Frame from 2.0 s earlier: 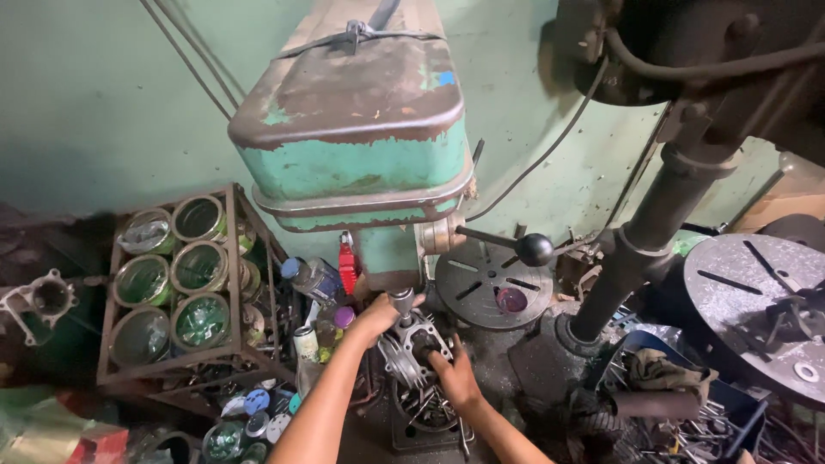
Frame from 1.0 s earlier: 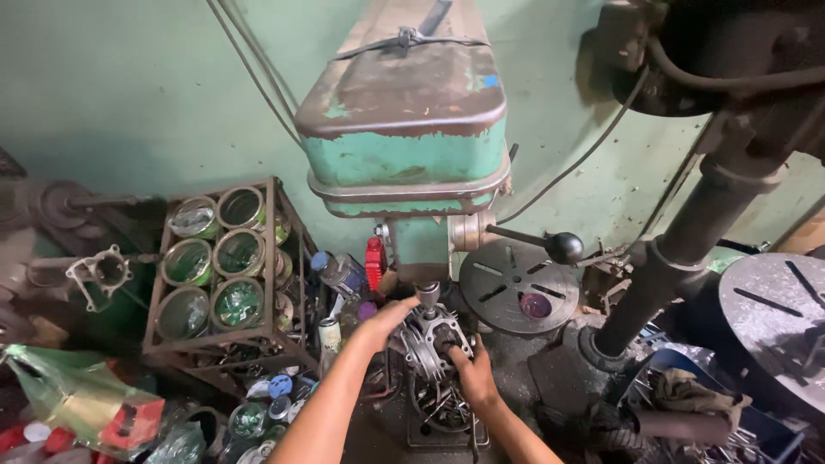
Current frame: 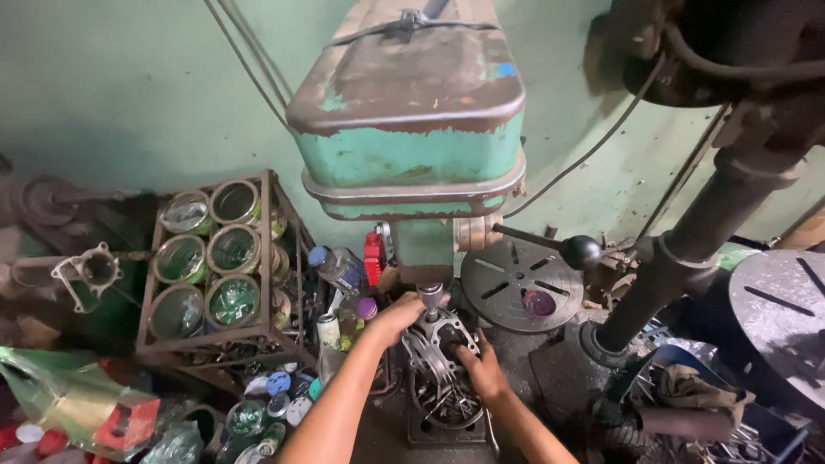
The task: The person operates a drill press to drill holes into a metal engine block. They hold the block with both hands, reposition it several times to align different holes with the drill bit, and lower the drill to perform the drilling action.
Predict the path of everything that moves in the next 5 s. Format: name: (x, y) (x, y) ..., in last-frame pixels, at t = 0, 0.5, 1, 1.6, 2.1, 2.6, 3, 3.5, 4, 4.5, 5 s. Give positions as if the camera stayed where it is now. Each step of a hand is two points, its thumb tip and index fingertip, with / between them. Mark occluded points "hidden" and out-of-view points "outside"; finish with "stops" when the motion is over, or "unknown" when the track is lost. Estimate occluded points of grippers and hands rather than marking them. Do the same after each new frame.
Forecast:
left hand: (444, 296)/(446, 302) (434, 294)/(443, 301) (428, 298)/(428, 293) (435, 294)/(440, 295) (439, 289)/(445, 295) (437, 290)/(442, 294) (437, 296)/(439, 299) (436, 294)/(434, 291) (426, 290)/(424, 279) (439, 288)/(433, 284) (447, 299)/(437, 294)

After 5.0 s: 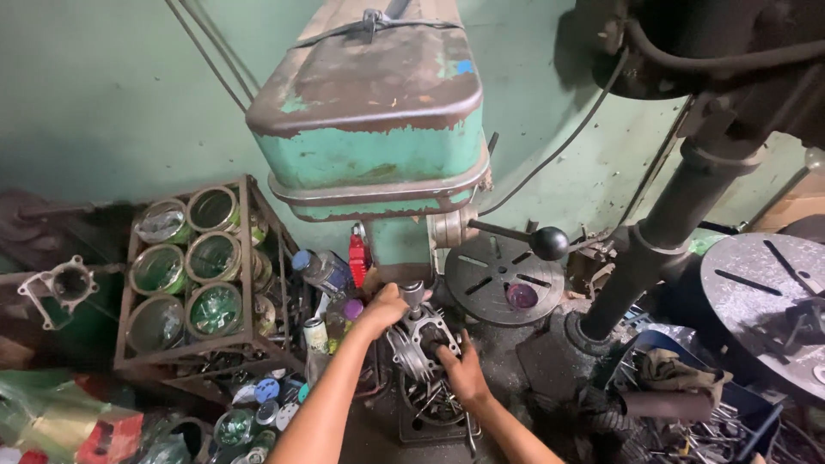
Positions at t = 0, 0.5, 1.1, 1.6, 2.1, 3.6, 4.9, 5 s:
left hand: (428, 295)/(418, 292) (427, 294)/(427, 292) (412, 289)/(403, 279) (425, 293)/(413, 289) (411, 297)/(401, 293) (428, 298)/(423, 303) (405, 296)/(403, 305) (404, 302)/(405, 310)

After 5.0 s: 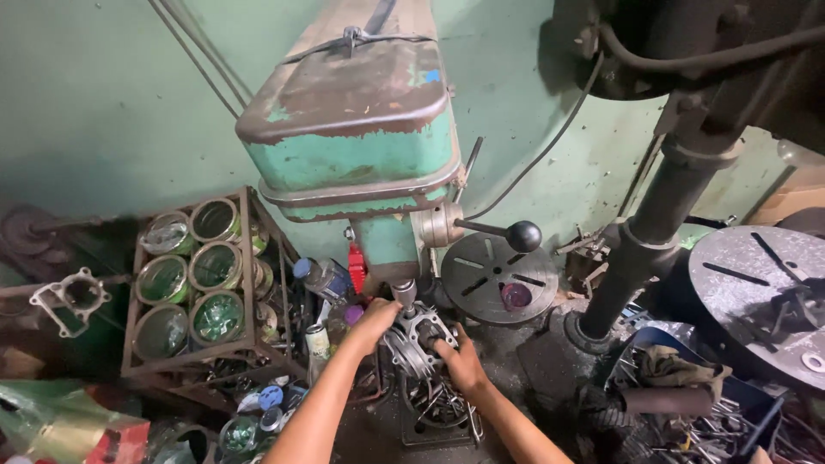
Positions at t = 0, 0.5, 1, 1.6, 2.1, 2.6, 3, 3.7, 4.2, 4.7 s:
finned metal engine block: (419, 342) (419, 342) (420, 342) (420, 343) (421, 344) (421, 344) (420, 342) (420, 343) (430, 366) (445, 390)
left hand: (402, 305)/(403, 312) (402, 303)/(405, 312) (404, 304)/(406, 316) (402, 305)/(402, 309) (408, 301)/(410, 314) (402, 306)/(404, 313) (402, 301)/(408, 308) (406, 303)/(417, 312) (417, 321)/(417, 326) (333, 177)/(344, 167)
right hand: (437, 342)/(444, 322) (437, 343)/(458, 324) (440, 343)/(458, 325) (440, 345)/(462, 327) (435, 350)/(450, 328) (437, 349)/(459, 330) (437, 343)/(460, 327) (439, 347)/(458, 327) (447, 370)/(455, 352) (452, 402)/(480, 355)

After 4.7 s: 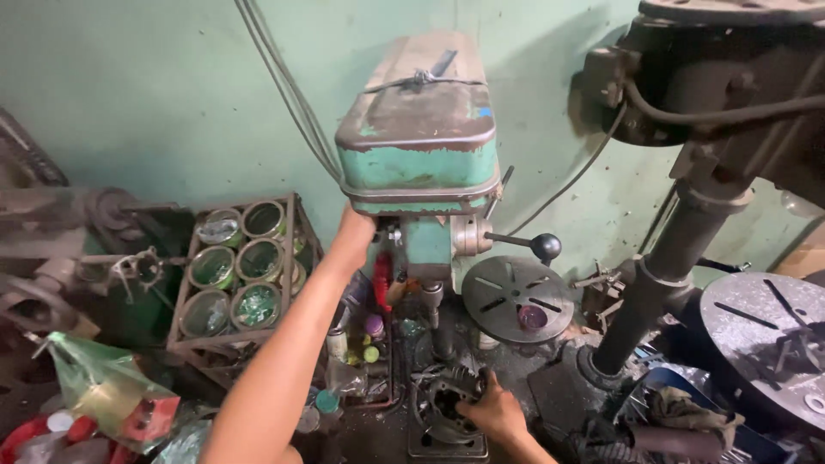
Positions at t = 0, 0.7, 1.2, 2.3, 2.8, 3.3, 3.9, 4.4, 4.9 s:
finned metal engine block: (454, 397) (448, 422) (457, 451) (442, 361) (442, 357) (448, 357) (451, 359) stops
long steel combination wrench: hidden hidden hidden (498, 431) (498, 431) (527, 403) (509, 324) (505, 329) (397, 365)
left hand: (380, 188)/(388, 181) (448, 390)/(447, 394) (458, 417)/(466, 429) (417, 327)/(433, 352) (418, 321)/(434, 346) (420, 322)/(436, 341) (425, 322)/(441, 337) (424, 324)/(440, 336) (422, 361)/(422, 338)
right hand: (460, 409)/(490, 370) (469, 448)/(463, 368) (459, 458)/(436, 381) (467, 351)/(475, 351) (468, 347)/(471, 344) (491, 339)/(501, 351) (556, 313)/(523, 323) (551, 314)/(528, 311) (385, 373)/(389, 366)

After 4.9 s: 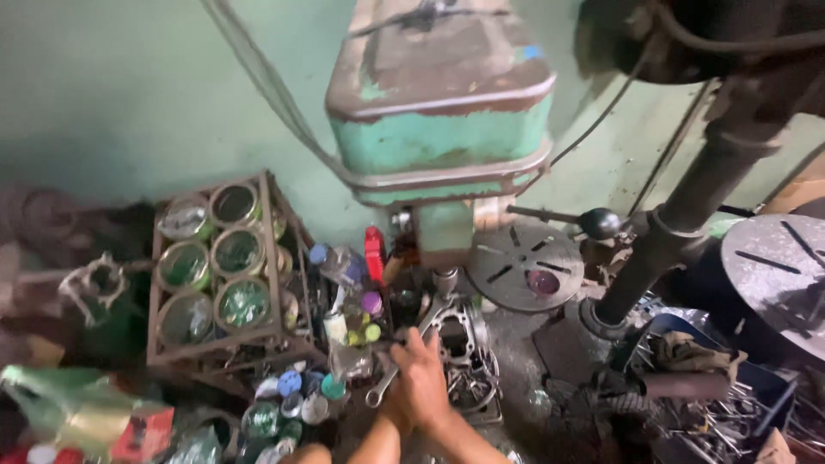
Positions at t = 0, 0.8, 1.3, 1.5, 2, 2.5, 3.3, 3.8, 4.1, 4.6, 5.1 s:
finned metal engine block: (458, 338) (463, 334) (437, 340) (452, 341) (451, 336) (449, 337) (454, 348) (455, 345) (453, 343) (455, 341) (465, 335)
long steel combination wrench: (402, 357) (429, 367) (465, 341) (498, 297) (492, 303) (481, 268) (488, 346) (487, 343) (501, 306) (494, 262) hidden
left hand: (425, 342)/(422, 317) (422, 317)/(429, 322) (418, 313)/(440, 316) (419, 306)/(435, 318) (422, 302)/(444, 313) (423, 303)/(440, 320) (427, 306)/(448, 322) (429, 304)/(448, 322) (426, 306)/(446, 324) (430, 303)/(445, 318) (421, 314)/(423, 317)
right hand: (389, 365)/(392, 358) (445, 354)/(435, 352) (471, 315)/(466, 327) (511, 276)/(500, 291) (516, 280)/(499, 285) (499, 235)/(490, 254) (506, 356)/(488, 350) (519, 332)/(503, 328) (527, 289)/(510, 298) (512, 247)/(504, 255) (495, 319)/(497, 319)

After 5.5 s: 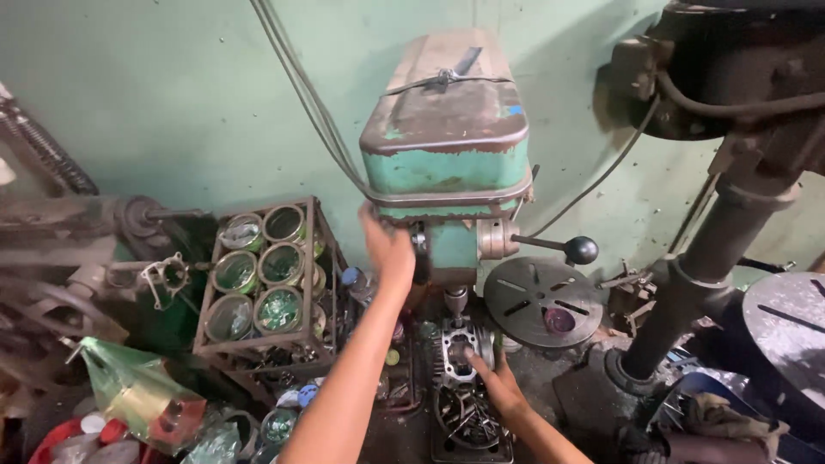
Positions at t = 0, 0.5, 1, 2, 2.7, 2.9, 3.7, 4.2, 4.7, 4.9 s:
left hand: (401, 220)/(378, 202) (392, 231)/(379, 221) (458, 306)/(458, 315) (462, 302)/(458, 301) (458, 301)/(452, 305) (460, 300)/(460, 301) (457, 302)/(452, 305) (447, 308)/(437, 309) (462, 302)/(453, 297) (458, 302)/(449, 301)
right hand: (468, 355)/(489, 340) (475, 349)/(478, 343) (482, 343)/(494, 340) (478, 340)/(491, 337) (480, 340)/(490, 335) (478, 341)/(491, 337) (477, 343)/(496, 341) stops

